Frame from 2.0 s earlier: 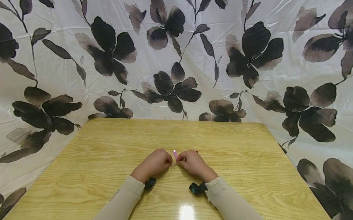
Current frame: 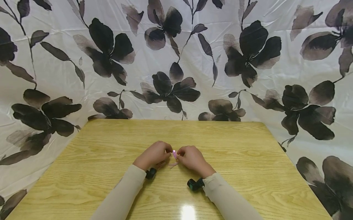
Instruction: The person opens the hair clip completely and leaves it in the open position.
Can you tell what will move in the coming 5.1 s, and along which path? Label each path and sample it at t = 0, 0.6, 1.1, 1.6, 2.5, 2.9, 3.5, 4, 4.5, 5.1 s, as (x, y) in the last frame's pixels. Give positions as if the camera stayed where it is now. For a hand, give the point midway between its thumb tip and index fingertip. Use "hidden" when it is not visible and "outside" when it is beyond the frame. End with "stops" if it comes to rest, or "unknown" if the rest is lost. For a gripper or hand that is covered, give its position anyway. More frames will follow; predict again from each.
right hand: (171, 155) (171, 157) (171, 158) (172, 157) (173, 153) (173, 151) (176, 149) stops

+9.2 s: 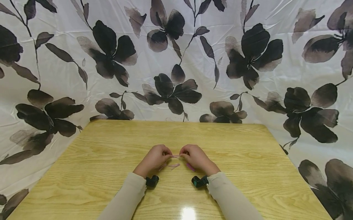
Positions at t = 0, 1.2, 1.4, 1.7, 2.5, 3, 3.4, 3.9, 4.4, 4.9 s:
left hand: (168, 156) (166, 159) (166, 159) (167, 159) (170, 157) (177, 156) (181, 159) (184, 161) (184, 163) (184, 164)
right hand: (175, 154) (173, 158) (173, 158) (173, 158) (176, 156) (182, 157) (186, 160) (188, 167) stops

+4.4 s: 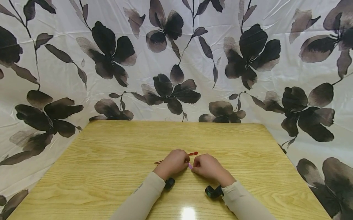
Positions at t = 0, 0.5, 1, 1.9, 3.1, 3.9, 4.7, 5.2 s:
purple snap hair clip: (190, 166) (191, 166) (188, 162) (188, 156) (184, 155) stops
left hand: (183, 163) (184, 163) (180, 161) (180, 157) stops
right hand: (187, 168) (188, 168) (187, 164) (187, 156) (183, 155) stops

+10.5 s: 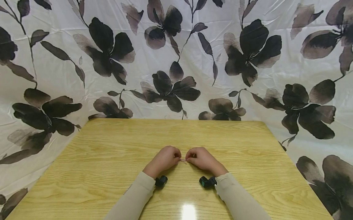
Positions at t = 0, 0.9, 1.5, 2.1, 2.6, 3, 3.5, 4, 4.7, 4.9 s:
left hand: (176, 158) (178, 155) (183, 150) (183, 148) (183, 152) (183, 152) (182, 151) (183, 149) stops
right hand: (181, 158) (183, 153) (187, 148) (189, 147) (190, 150) (191, 151) (190, 152) (189, 148) (189, 146) (188, 145)

